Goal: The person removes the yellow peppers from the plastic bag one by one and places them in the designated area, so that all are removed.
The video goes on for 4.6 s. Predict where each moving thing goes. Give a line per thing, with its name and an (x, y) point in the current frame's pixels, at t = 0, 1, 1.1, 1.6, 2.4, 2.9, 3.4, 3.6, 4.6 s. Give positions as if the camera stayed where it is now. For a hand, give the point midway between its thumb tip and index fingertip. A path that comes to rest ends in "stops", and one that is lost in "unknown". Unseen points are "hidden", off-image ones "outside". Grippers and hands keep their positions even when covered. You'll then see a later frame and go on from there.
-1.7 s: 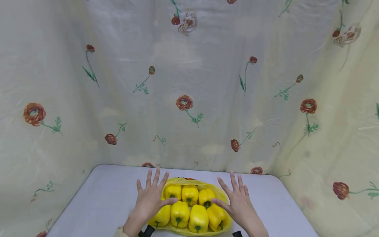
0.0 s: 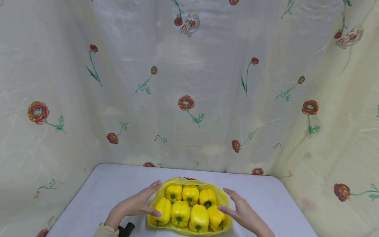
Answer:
right hand: (222, 192) (220, 197) stops

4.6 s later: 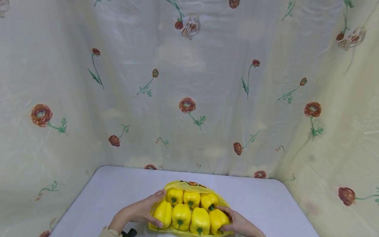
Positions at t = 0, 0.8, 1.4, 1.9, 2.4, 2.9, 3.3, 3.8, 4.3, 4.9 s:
yellow bell pepper: (219, 221) (220, 220) (221, 218) (222, 217) (224, 215) (226, 213) (230, 211) (239, 207) (246, 205) (251, 206)
right hand: (220, 211) (221, 209) (222, 208) (224, 206) (225, 204) (227, 202) (231, 200) (238, 197) (246, 195) (251, 195)

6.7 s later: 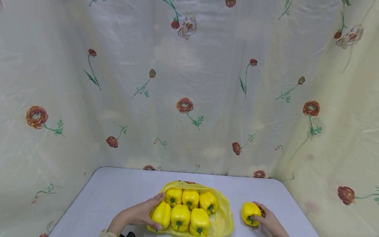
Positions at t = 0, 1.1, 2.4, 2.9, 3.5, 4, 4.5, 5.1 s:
right hand: (251, 203) (249, 203) (253, 195) (251, 191) (244, 190) (238, 189) (233, 192) (223, 194)

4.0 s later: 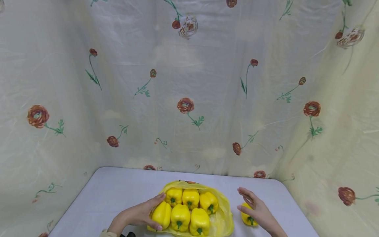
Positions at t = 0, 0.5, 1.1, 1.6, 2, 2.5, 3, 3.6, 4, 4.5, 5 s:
right hand: (238, 189) (233, 192) (224, 194) (219, 196) (217, 197) (210, 202) (206, 207) (203, 208) (203, 211) stops

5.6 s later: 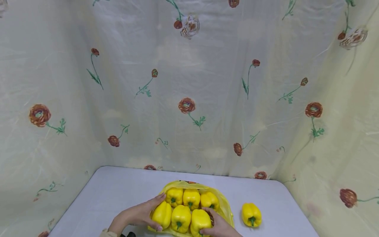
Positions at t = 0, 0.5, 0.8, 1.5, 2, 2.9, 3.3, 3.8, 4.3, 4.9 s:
yellow bell pepper: (201, 223) (202, 222) (203, 221) (206, 219) (210, 216) (219, 210) (226, 207) (236, 204) (245, 202) (255, 201)
right hand: (204, 212) (204, 211) (206, 209) (208, 208) (211, 204) (220, 198) (227, 196) (236, 194) (245, 192) (254, 192)

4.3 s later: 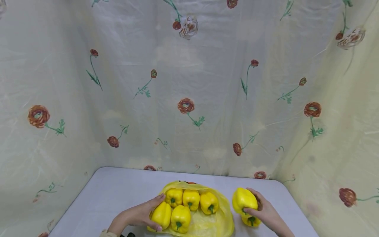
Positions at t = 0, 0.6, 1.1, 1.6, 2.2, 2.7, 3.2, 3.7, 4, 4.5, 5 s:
yellow bell pepper: (245, 201) (254, 201) (260, 203) (265, 204) (268, 207) (272, 210) (270, 212) (271, 214) (271, 215) (271, 218) (271, 218)
right hand: (245, 192) (254, 192) (259, 192) (264, 193) (267, 196) (271, 199) (269, 201) (270, 202) (270, 204) (270, 208) (270, 208)

